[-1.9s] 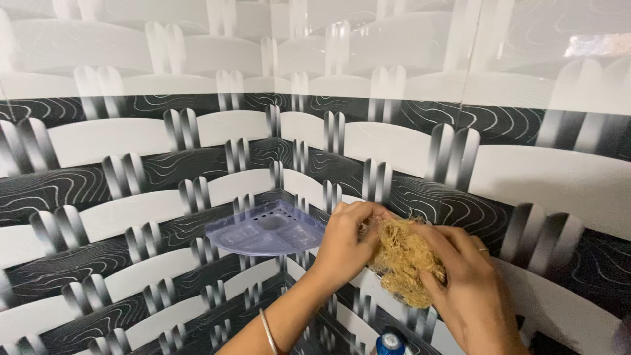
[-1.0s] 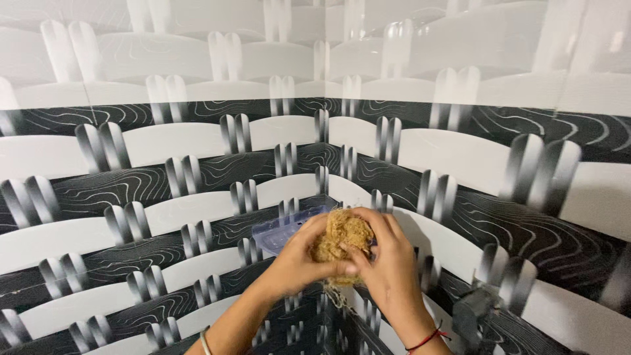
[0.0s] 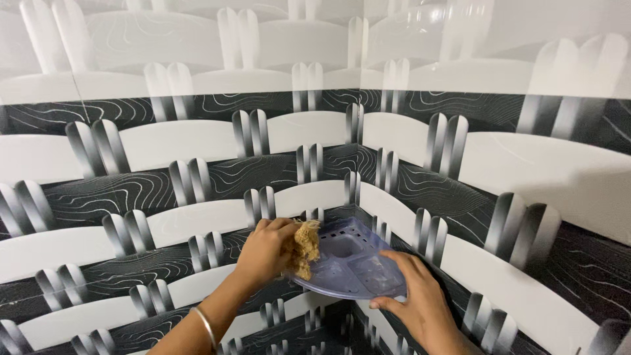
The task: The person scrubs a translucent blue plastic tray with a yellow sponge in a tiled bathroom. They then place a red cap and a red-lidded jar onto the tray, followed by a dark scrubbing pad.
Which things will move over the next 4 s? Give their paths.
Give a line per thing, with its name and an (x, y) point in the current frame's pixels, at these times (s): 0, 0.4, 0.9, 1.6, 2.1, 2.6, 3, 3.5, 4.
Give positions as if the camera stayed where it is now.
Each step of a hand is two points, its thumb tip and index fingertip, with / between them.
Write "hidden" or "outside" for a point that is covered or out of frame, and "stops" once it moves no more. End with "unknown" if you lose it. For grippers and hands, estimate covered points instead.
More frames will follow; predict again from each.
yellow fibrous scrubbing sponge: (303, 248) (313, 258) (319, 251) (314, 262) (297, 267) (295, 269) (305, 265) (311, 264) (313, 264)
left hand: (285, 254)/(301, 227) (312, 259)/(306, 250) (311, 247)/(314, 239) (308, 251)/(327, 249) (289, 255)/(310, 257) (292, 258)/(308, 258) (302, 259)/(316, 255) (307, 258)/(320, 252) (310, 260)/(320, 253)

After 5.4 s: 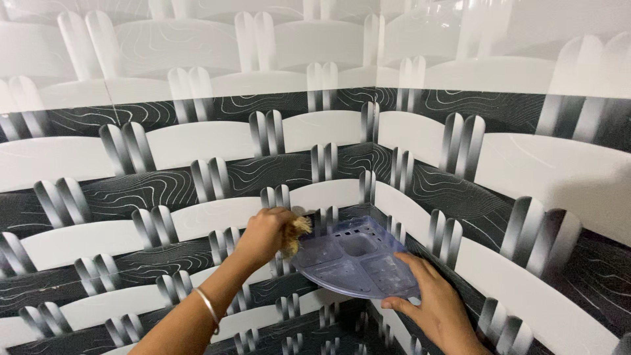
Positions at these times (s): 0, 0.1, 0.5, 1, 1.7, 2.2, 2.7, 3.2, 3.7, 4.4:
yellow fibrous scrubbing sponge: (294, 234) (305, 236) (324, 249) (320, 254) (318, 260) (322, 253) (324, 254) (322, 262) (273, 243) (316, 247)
left hand: (282, 228)/(292, 218) (297, 228)/(305, 220) (322, 260)/(323, 243) (320, 260)/(311, 246) (309, 251)/(324, 247) (315, 247)/(311, 247) (315, 247)/(323, 241) (314, 251)/(326, 248) (272, 235)/(285, 225) (310, 240)/(309, 237)

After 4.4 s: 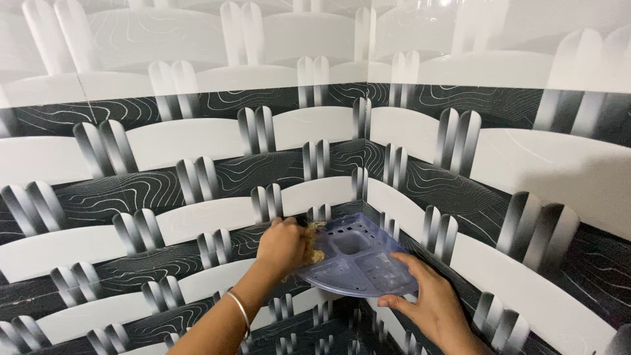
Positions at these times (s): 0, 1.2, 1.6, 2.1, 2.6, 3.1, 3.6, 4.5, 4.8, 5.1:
yellow fibrous scrubbing sponge: (310, 247) (335, 241) (329, 245) (311, 248) (271, 273) (278, 251) (334, 240) (365, 230) stops
left hand: (303, 240)/(301, 237) (333, 239)/(321, 230) (326, 247)/(316, 238) (312, 251)/(295, 237) (259, 270)/(255, 273) (262, 244)/(267, 238) (329, 233)/(323, 229) (358, 224)/(356, 220) (361, 229)/(359, 227) (355, 231)/(361, 226)

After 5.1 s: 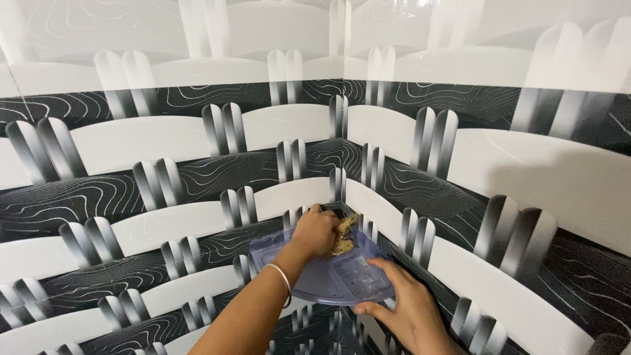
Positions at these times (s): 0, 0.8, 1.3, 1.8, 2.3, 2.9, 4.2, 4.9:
yellow fibrous scrubbing sponge: (344, 236) (350, 250) (350, 247) (350, 239) (346, 235) (345, 235) (355, 234) (371, 259)
left hand: (332, 232)/(338, 226) (339, 247)/(357, 244) (337, 242)/(354, 238) (337, 236)/(349, 228) (342, 228)/(340, 227) (341, 233)/(336, 229) (343, 228)/(347, 221) (359, 255)/(363, 247)
right hand: (349, 309)/(369, 257) (351, 310)/(374, 259) (355, 313)/(372, 261) (357, 310)/(374, 260) (355, 311)/(371, 261) (358, 312)/(373, 260) (363, 308)/(380, 251) (379, 307)/(406, 259)

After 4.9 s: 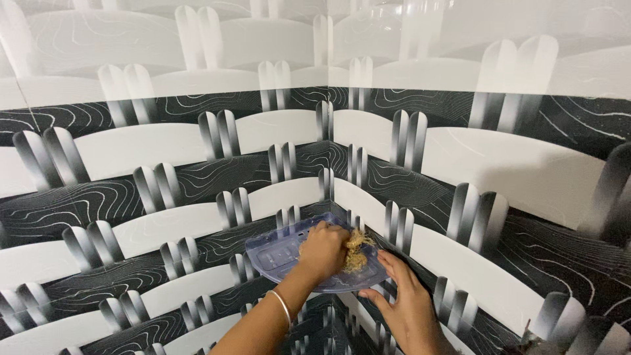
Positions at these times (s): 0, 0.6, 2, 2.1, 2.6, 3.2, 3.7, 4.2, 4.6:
yellow fibrous scrubbing sponge: (353, 251) (360, 261) (360, 276) (354, 278) (336, 279) (331, 286) (357, 276) (354, 277) (343, 280)
left hand: (342, 249)/(346, 241) (347, 258)/(361, 250) (346, 268)/(367, 267) (343, 269)/(364, 268) (332, 271)/(349, 274) (324, 273)/(345, 279) (352, 269)/(369, 268) (348, 271)/(361, 269) (341, 274)/(359, 274)
right hand: (359, 292)/(382, 248) (368, 286)/(390, 249) (369, 294)/(386, 245) (367, 293)/(387, 249) (367, 293)/(382, 247) (365, 292)/(382, 249) (369, 291)/(382, 247) stops

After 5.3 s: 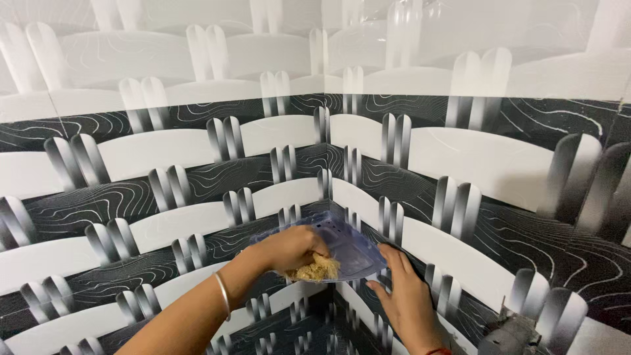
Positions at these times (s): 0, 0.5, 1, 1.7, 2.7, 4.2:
yellow fibrous scrubbing sponge: (314, 268) (343, 243) (350, 255) (359, 256) (350, 242) (353, 264)
left hand: (312, 259)/(323, 262) (335, 236)/(341, 232) (356, 262)/(343, 246) (353, 264)/(358, 249) (352, 255)/(346, 239) (342, 272)/(357, 260)
right hand: (367, 280)/(380, 240) (370, 280)/(374, 263) (369, 278)/(376, 261) (370, 277)/(375, 261) (368, 281)/(373, 265) (370, 281)/(380, 267)

